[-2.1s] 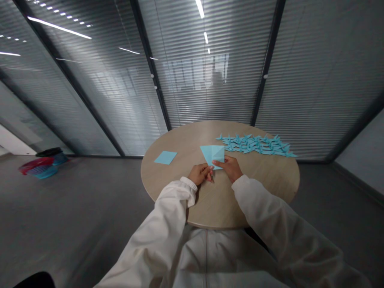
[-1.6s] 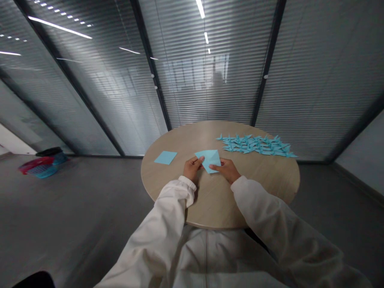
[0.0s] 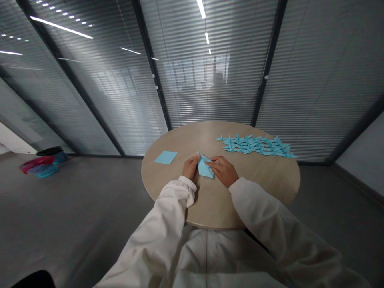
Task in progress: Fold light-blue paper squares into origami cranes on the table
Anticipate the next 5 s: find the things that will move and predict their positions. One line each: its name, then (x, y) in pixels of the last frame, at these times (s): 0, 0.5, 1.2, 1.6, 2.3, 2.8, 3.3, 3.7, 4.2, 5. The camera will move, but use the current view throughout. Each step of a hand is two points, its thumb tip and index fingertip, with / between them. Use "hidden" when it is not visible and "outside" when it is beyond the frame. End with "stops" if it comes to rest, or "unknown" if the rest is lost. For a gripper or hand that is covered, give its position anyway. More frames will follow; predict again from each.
left hand: (201, 155)/(205, 157) (205, 160)/(203, 156) (209, 164)/(205, 162) (210, 163)/(205, 161) (209, 163)/(206, 162) (210, 164)/(208, 163) (209, 161)/(206, 160) (208, 160)/(204, 163) (203, 157)/(204, 161) (200, 156)/(202, 160)
right hand: (212, 167)/(204, 163) (212, 168)/(204, 163) (210, 165)/(211, 167) (209, 166)/(211, 167) (209, 166)/(211, 167) (207, 171)/(208, 172) (206, 176)/(207, 177) stops

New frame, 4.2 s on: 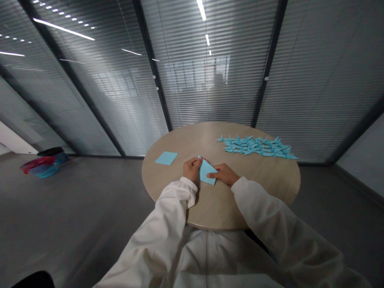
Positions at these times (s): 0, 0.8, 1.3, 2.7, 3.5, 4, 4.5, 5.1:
partly folded light-blue origami paper: (207, 171) (207, 172) (207, 172) (207, 172) (207, 174) (205, 170) (207, 168) (214, 165)
left hand: (204, 158)/(205, 162) (201, 156)/(203, 161) (200, 156)/(202, 162) (209, 164)/(205, 167) (209, 164)/(204, 168) (204, 160)/(200, 166) (204, 160)/(202, 162) (209, 168)/(207, 159)
right hand: (207, 177)/(209, 177) (207, 178)/(207, 178) (206, 178)/(207, 178) (207, 174)/(207, 174) (209, 168)/(211, 172) (210, 168)/(211, 171) (213, 164)/(215, 168) (219, 159)/(217, 161)

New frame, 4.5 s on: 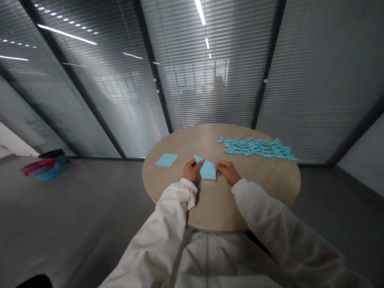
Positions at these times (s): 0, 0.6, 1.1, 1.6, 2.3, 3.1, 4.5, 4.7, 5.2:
partly folded light-blue origami paper: (208, 170) (214, 167) (211, 165) (211, 166) (212, 173) (207, 170) (203, 163) stops
left hand: (205, 161)/(202, 164) (210, 170)/(208, 161) (206, 164)/(204, 159) (203, 161)/(203, 163) unknown
right hand: (214, 165)/(215, 169) (220, 160)/(218, 163) (218, 161)/(216, 161) (219, 163)/(215, 160) (218, 163)/(213, 156) (216, 172)/(206, 167) (215, 174)/(205, 171) (210, 176)/(202, 173) (209, 171)/(209, 172)

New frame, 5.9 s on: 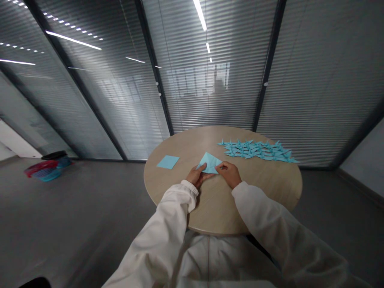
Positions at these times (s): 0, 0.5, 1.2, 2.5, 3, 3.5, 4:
left hand: (208, 164)/(209, 165) (210, 170)/(206, 165) (211, 169)/(204, 163) (206, 164)/(203, 166) (204, 162)/(203, 164) (200, 160)/(201, 165) (205, 162)/(203, 166)
right hand: (216, 168)/(217, 169) (215, 169)/(218, 159) (213, 170)/(217, 162) (214, 171)/(213, 167) stops

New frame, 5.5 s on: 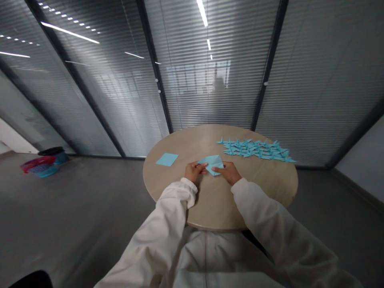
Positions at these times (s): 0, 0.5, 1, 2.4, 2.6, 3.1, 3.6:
left hand: (209, 164)/(207, 167) (211, 166)/(207, 170) (211, 167)/(207, 170) (214, 169)/(210, 173) (214, 170)/(212, 174) stops

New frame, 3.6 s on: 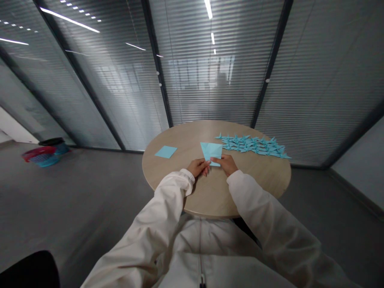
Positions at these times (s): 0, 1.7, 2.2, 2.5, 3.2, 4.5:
partly folded light-blue origami paper: (212, 153) (205, 162) (203, 162) (203, 162) (204, 163) (205, 166)
left hand: (211, 162)/(208, 169) (203, 155)/(203, 160) (201, 153)/(204, 155) (196, 149)/(204, 153) (205, 157)/(205, 154) (206, 157)/(204, 154)
right hand: (211, 159)/(211, 158) (212, 158)/(208, 153) (210, 162)/(203, 159) (210, 162)/(203, 160) (209, 159)/(209, 157) (206, 165)/(208, 166)

